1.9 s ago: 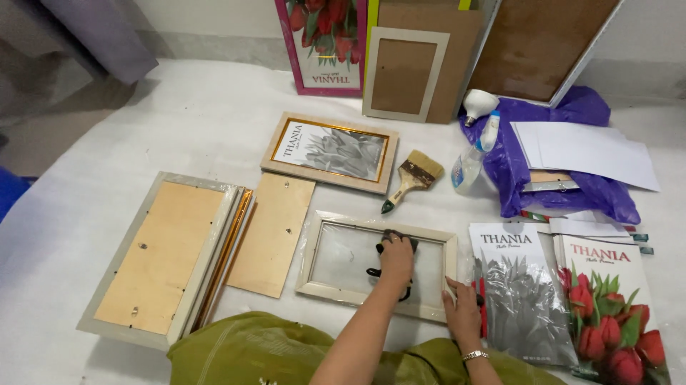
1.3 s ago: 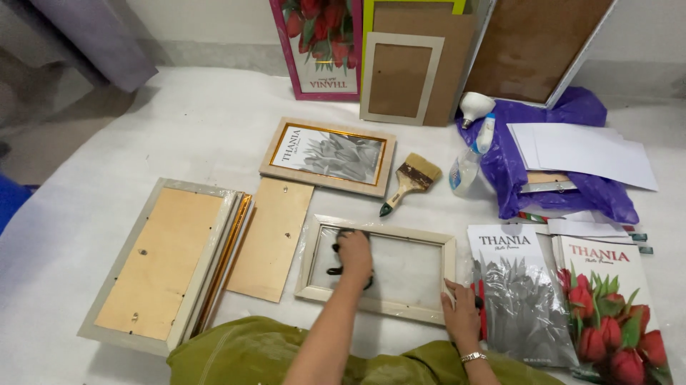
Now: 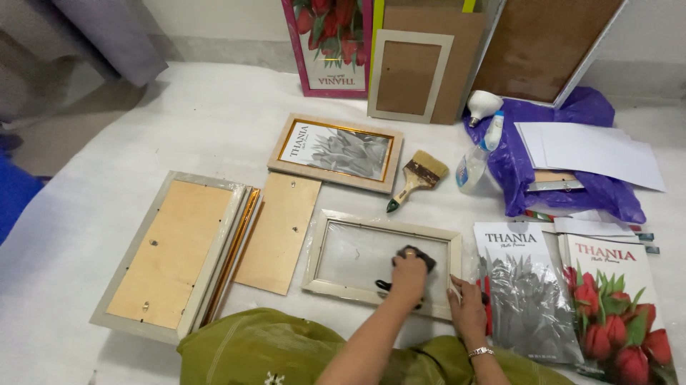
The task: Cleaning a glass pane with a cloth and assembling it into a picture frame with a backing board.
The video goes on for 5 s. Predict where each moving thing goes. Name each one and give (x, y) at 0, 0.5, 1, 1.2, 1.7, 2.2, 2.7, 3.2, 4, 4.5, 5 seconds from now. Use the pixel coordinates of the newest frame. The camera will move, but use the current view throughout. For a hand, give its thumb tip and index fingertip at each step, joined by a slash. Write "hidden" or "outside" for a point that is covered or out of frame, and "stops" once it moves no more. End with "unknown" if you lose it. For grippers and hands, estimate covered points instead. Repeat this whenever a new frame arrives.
black cloth: (417, 260) (383, 258) (362, 260) (342, 255) (411, 278) (376, 272) (382, 278) (412, 280) (399, 260) (344, 238) (382, 240)
left hand: (417, 272)/(414, 268) (386, 259)/(381, 260) (363, 264)/(361, 263) (343, 258)/(342, 259) (408, 282)/(404, 279) (372, 277)/(372, 274) (379, 282)/(378, 276) (410, 282)/(408, 278) (401, 269)/(400, 265) (340, 248)/(343, 238) (383, 247)/(383, 244)

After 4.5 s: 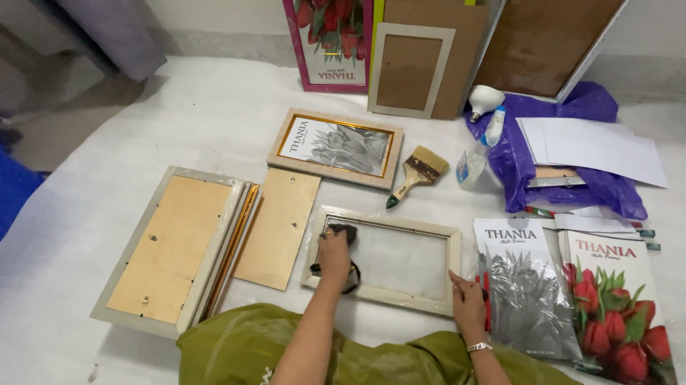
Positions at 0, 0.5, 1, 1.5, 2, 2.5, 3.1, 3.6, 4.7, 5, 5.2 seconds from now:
black cloth: (342, 236) (380, 238) (388, 234) (376, 238) (331, 267) (338, 231) (366, 228) (395, 241) (430, 285) (431, 240) (424, 263)
left hand: (338, 246)/(341, 236) (381, 245)/(381, 241) (392, 240)/(389, 235) (376, 248)/(378, 243) (330, 276)/(330, 273) (338, 236)/(340, 233) (365, 238)/(367, 230) (390, 258)/(394, 243) (424, 288)/(421, 283) (432, 239)/(430, 237) (423, 272)/(424, 268)

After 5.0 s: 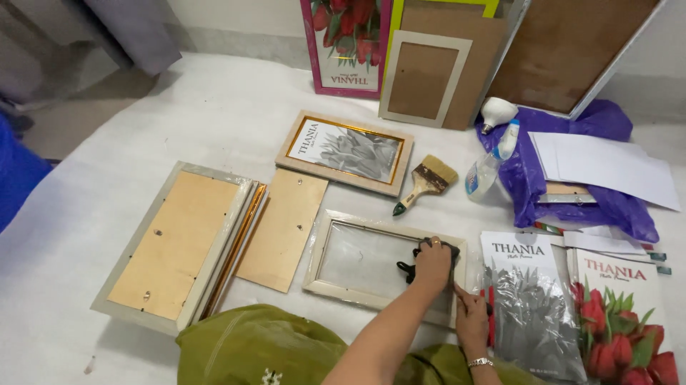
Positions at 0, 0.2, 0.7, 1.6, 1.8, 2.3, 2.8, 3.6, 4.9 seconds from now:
black cloth: (442, 255) (433, 278) (448, 222) (449, 203) stops
grey tulip print paper insert: (531, 303) (531, 303) (531, 303) (531, 303) (531, 303) (524, 283) (534, 285) (564, 250) (381, 265)
left hand: (442, 254)/(440, 252) (431, 287)/(432, 283) (443, 225)/(452, 221) (461, 337)/(466, 322) (467, 332)/(465, 311) (469, 321)/(478, 292) (474, 335)/(484, 307) (482, 330)/(489, 311) (330, 264)/(324, 240)
right hand: (460, 303)/(456, 285) (458, 303)/(455, 286) (458, 302)/(455, 288) (525, 314)/(559, 324) (517, 306)/(520, 295) (549, 305)/(573, 306) (558, 317)/(572, 320) (605, 299)/(614, 293) (429, 304)/(414, 289)

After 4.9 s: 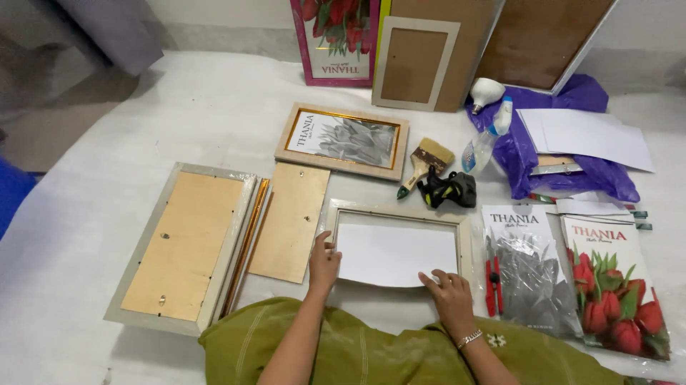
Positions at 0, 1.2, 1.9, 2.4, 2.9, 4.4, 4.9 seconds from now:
grey tulip print paper insert: (396, 252) (395, 248) (394, 247) (395, 246) (397, 238) (417, 260) (417, 260)
red utility knife: (493, 282) (493, 282) (493, 282) (493, 282) (493, 282) (493, 282) (504, 267)
left hand: (337, 256)/(330, 233) (346, 261)/(347, 242) (366, 283)/(359, 273) (372, 264)/(370, 242) (373, 261)/(370, 239) (356, 265)/(353, 248) (357, 269)/(357, 252)
right hand: (439, 286)/(423, 273) (443, 281)/(439, 266) (425, 286)/(427, 271) (421, 267)/(426, 248) (427, 252)/(433, 236) (502, 265)/(508, 271) (491, 283)/(507, 279)

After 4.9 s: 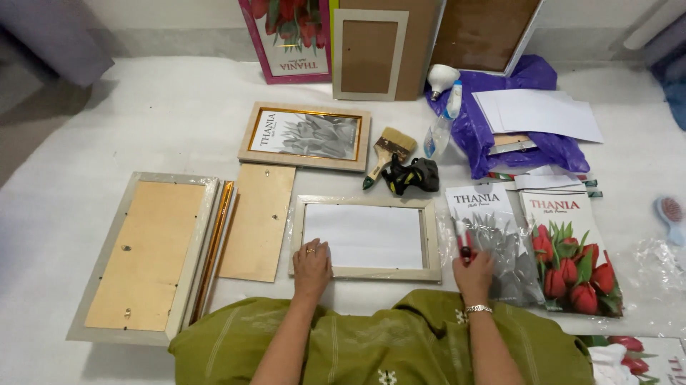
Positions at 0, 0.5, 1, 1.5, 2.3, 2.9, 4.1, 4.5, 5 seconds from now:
clear plastic sheet: (495, 255) (495, 255) (469, 252) (382, 228) (363, 239) (369, 248) stops
red utility knife: (465, 244) (479, 241) (490, 237) (454, 244) (457, 251) (459, 264) stops
wooden backing board: (257, 221) (257, 221) (257, 221) (257, 221) (257, 221) (257, 221) (257, 221) (250, 236) (228, 244)
left hand: (327, 261)/(325, 244) (395, 255)/(397, 239) (429, 243)/(431, 241) (353, 231)/(367, 233) (325, 228)/(304, 213) (311, 262)/(311, 238) (259, 280)/(236, 271) (259, 289)/(238, 271) (232, 264)/(232, 263)
right hand: (456, 260)/(471, 255) (474, 255)/(478, 248) (475, 250)/(484, 231) (448, 256)/(461, 246) (448, 263)/(463, 249) (414, 270)/(414, 254) (276, 288)/(286, 272) (274, 282)/(284, 273) (266, 271)/(271, 255)

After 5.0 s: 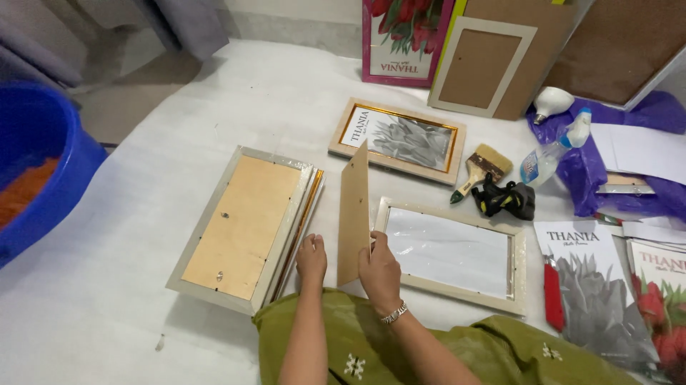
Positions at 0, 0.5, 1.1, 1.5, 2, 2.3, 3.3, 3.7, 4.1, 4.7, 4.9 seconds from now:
wooden backing board: (355, 215) (359, 213) (429, 249) (491, 242) (482, 252) (477, 251) (455, 248) (450, 247) stops
left hand: (318, 237)/(315, 237) (320, 236)/(318, 240) (358, 236)/(354, 232) (394, 264)/(398, 248) (385, 255)/(385, 234) (384, 254)/(384, 234) (390, 259)/(389, 238) (384, 259)/(384, 236) stops
right hand: (367, 250)/(371, 236) (367, 259)/(371, 251) (519, 247)/(492, 249) (558, 281)/(550, 273) (545, 281)/(544, 274) (539, 281)/(537, 276) (511, 275)/(514, 273) (502, 274)/(506, 272) (504, 273)/(528, 265) (494, 280)/(513, 266) (494, 281)/(515, 266)

